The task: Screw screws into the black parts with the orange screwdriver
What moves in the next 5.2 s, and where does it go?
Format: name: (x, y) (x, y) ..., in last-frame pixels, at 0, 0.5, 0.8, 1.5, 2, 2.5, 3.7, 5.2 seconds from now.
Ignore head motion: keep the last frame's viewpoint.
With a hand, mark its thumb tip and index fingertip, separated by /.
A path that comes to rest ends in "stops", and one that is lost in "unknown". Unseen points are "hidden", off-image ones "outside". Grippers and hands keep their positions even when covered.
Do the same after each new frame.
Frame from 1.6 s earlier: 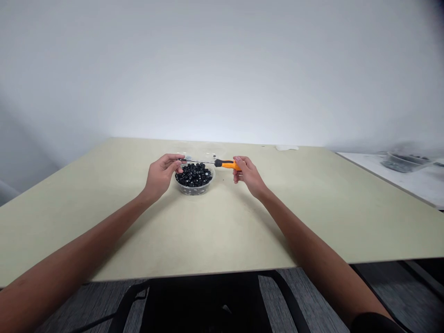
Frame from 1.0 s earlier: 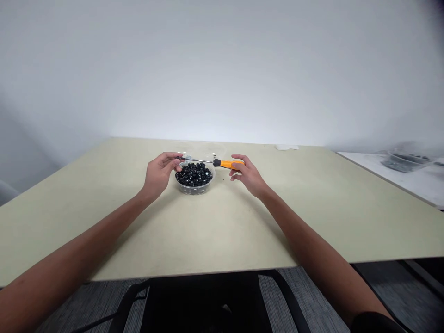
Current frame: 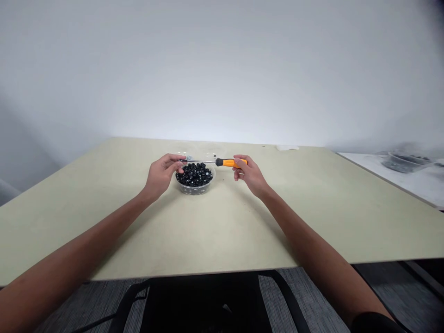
orange and black screwdriver: (220, 162) (221, 162) (222, 166) (226, 159) (224, 160) (224, 159) (225, 160) (227, 181)
right hand: (236, 158)/(234, 159) (235, 158)/(235, 161) (237, 158)/(243, 172) (243, 152)/(242, 163) (241, 153)/(239, 161) (242, 157)/(243, 154) (241, 153)/(241, 156) (238, 188)/(238, 183)

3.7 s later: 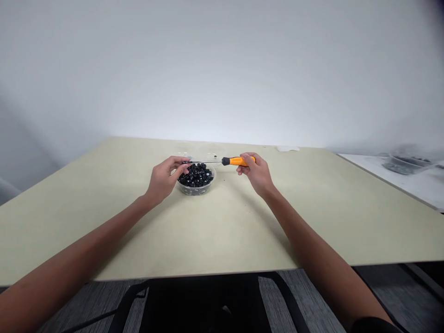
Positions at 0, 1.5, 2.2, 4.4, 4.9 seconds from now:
orange and black screwdriver: (226, 161) (228, 181) stops
small black plastic part: (189, 162) (188, 163) (185, 161) (162, 174) (162, 174)
small black plastic part: (215, 156) (215, 156) (215, 156) hidden (201, 142)
left hand: (187, 165)/(188, 161) (187, 167)/(189, 160) (184, 162)/(188, 160) (185, 147)/(184, 149) (184, 139)/(185, 140)
right hand: (242, 153)/(241, 157) (238, 189)/(238, 183) (242, 183)/(241, 180) unknown

